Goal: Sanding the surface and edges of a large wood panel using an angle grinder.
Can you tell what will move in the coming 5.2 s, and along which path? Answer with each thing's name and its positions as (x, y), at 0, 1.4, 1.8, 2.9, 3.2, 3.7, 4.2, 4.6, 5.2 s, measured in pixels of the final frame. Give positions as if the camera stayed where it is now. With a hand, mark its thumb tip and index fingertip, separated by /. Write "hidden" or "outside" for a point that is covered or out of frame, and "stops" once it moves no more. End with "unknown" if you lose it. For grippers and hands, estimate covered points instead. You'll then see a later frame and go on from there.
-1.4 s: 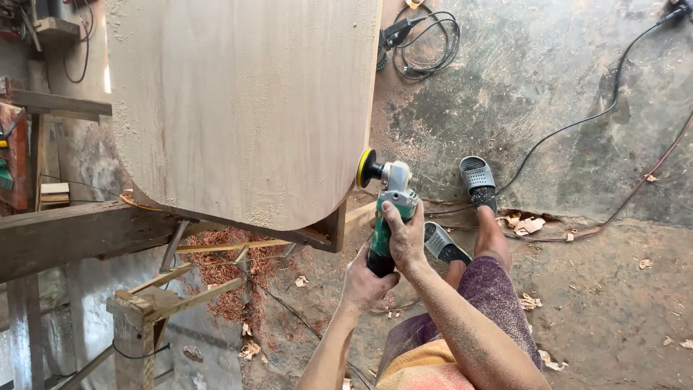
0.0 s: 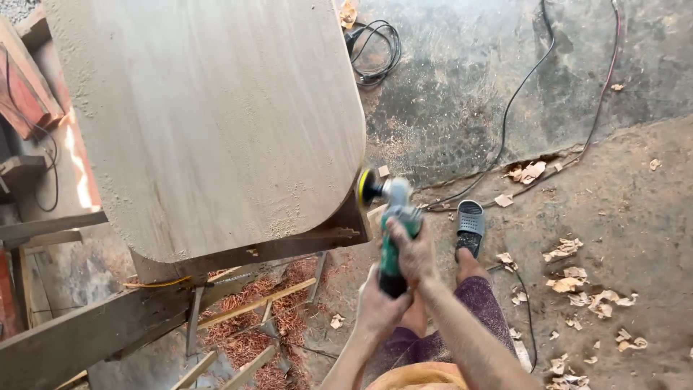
green angle grinder with yellow sanding disc: (396, 219) (392, 192) (426, 134) (402, 176) (381, 194) (418, 143) (359, 182) (364, 148) (343, 180)
left hand: (411, 295)/(394, 276) (408, 258)/(391, 239) (453, 208)/(430, 194) (409, 242)/(392, 219) (382, 257)/(367, 230) (425, 212)/(411, 197) (357, 242)/(348, 221) (352, 210)/(342, 186) (334, 232)/(322, 210)
right hand: (389, 222)/(396, 215) (384, 198)/(395, 186) (418, 135)/(427, 128) (397, 173)/(402, 166) (378, 197)/(381, 189) (414, 141)/(418, 136) (350, 184)/(360, 174) (359, 146)/(368, 140) (335, 181)/(347, 173)

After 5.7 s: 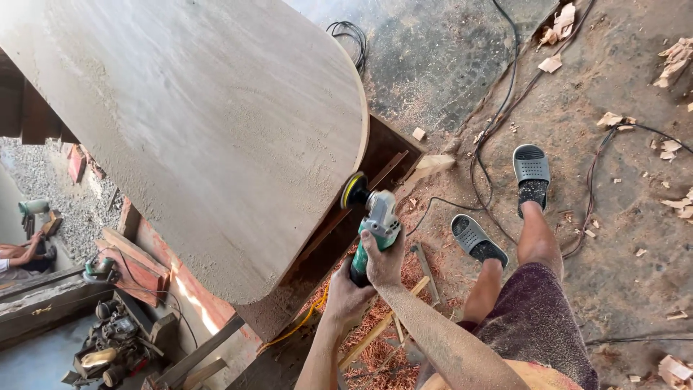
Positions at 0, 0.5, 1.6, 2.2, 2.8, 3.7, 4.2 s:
green angle grinder with yellow sanding disc: (377, 229) (391, 215) (424, 202) (400, 241) (381, 244) (449, 129) (445, 124)
left hand: (382, 285)/(362, 261) (405, 274)/(383, 246) (458, 267)/(428, 261) (412, 297)/(389, 272) (400, 304)/(375, 269) (533, 190)/(488, 177) (534, 174)/(484, 168)
right hand: (364, 231)/(384, 217) (378, 220)/(400, 202) (413, 205)/(427, 195) (390, 247)/(408, 229) (366, 251)/(390, 227) (440, 134)/(444, 123) (434, 130)/(434, 122)

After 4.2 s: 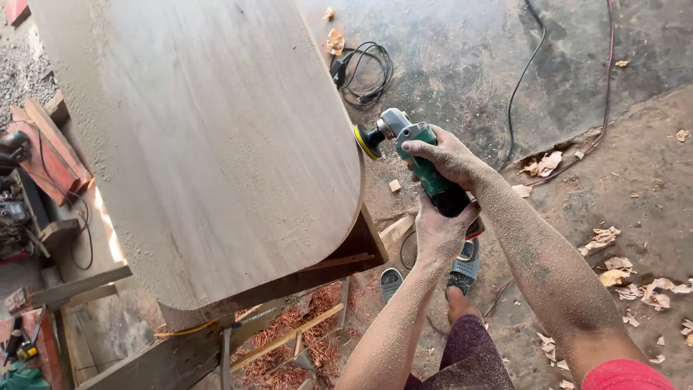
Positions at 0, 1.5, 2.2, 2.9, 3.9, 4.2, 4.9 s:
green angle grinder with yellow sanding disc: (415, 143) (404, 155) (418, 171) (405, 207) (506, 348) (664, 362) (521, 238)
left hand: (478, 204)/(441, 190) (463, 221)/(426, 202) (453, 246)/(422, 224) (413, 271)/(391, 245) outside/(473, 382) outside (612, 349)/(568, 301)
right hand: (404, 146)/(407, 139) (393, 162)/(402, 153) (409, 179)/(417, 166) (395, 210)/(415, 191) (501, 350)/(505, 326) (666, 362)/(646, 327) (509, 249)/(520, 226)

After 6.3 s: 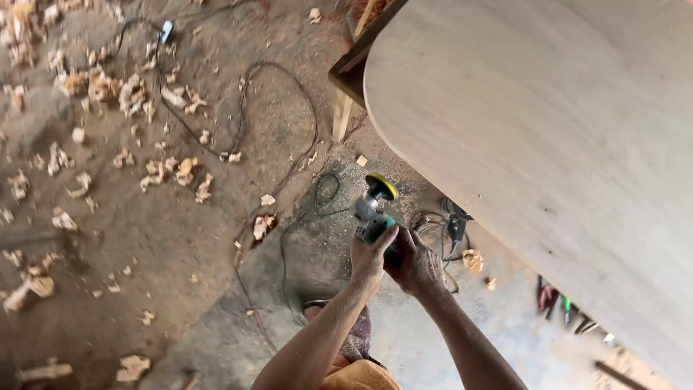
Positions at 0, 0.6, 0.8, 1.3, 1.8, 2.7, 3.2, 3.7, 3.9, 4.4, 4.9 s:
green angle grinder with yellow sanding disc: (376, 222) (385, 204) (385, 208) (397, 222) (407, 231) (405, 242) (424, 266) (402, 257) (386, 239) (400, 252) (431, 290)
left hand: (394, 229)/(385, 226) (399, 205)/(392, 205) (399, 208)/(392, 208) (414, 221)/(405, 220) (423, 232)/(413, 229) (423, 243)/(414, 241) (443, 269)/(428, 262) (419, 257)/(412, 254) (402, 240)/(396, 237) (415, 254)/(409, 250) (452, 294)/(441, 285)
right hand: (382, 260)/(395, 227) (394, 235)/(402, 199) (395, 238)/(401, 203) (408, 253)/(415, 218) (416, 265)/(424, 230) (416, 273)/(422, 242) (437, 301)/(442, 267) (416, 290)/(419, 254) (404, 275)/(406, 236) (417, 286)/(419, 250) (449, 322)/(452, 289)

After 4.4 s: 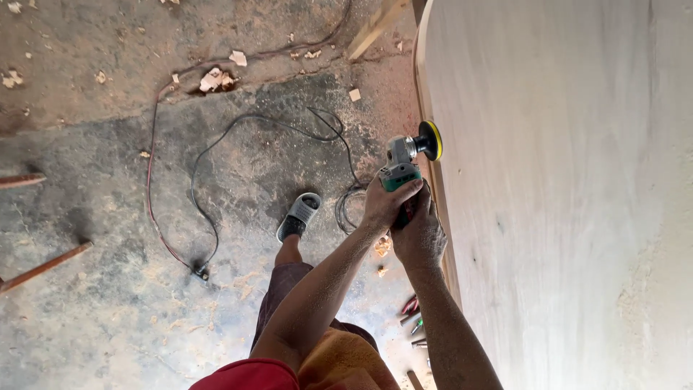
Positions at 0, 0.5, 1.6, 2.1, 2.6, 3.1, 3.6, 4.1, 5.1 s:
green angle grinder with yellow sanding disc: (402, 172) (403, 225) (392, 211) (395, 262) (403, 327) (383, 277) (366, 237) (372, 247) (362, 247)
left hand: (418, 183)/(409, 177) (421, 240)/(412, 228) (408, 223)/(401, 216) (410, 275)/(401, 261) (420, 345)/(407, 326) (399, 292)/(393, 281) (380, 249)/(376, 239) (386, 261)/(378, 249) (378, 261)/(370, 248)
right hand: (393, 214)/(422, 183) (397, 262)/(423, 237) (383, 247)/(411, 222) (390, 297)/(414, 275) (398, 363)/(419, 342) (379, 313)/(400, 290) (361, 274)/(388, 250) (361, 282)/(388, 259) (356, 284)/(377, 263)

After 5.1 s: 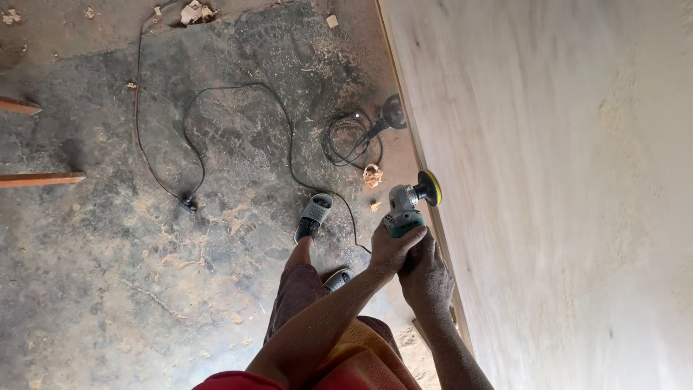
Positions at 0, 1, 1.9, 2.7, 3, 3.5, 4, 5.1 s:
green angle grinder with yellow sanding disc: (404, 218) (405, 188) (404, 212) (405, 191) (393, 158) (385, 145) (390, 207) (343, 200)
left hand: (422, 230)/(410, 220) (419, 198)/(412, 190) (420, 221)/(413, 216) (420, 202)/(411, 194) (408, 167)/(401, 165) (399, 154)/(393, 153) (405, 217)/(399, 212) (358, 207)/(353, 200)
right hand: (401, 254)/(421, 231) (404, 223)/(428, 197) (405, 245)/(427, 223) (404, 223)/(426, 200) (396, 185)/(412, 162) (388, 174)/(407, 148) (391, 239)/(411, 213) (347, 230)/(365, 205)

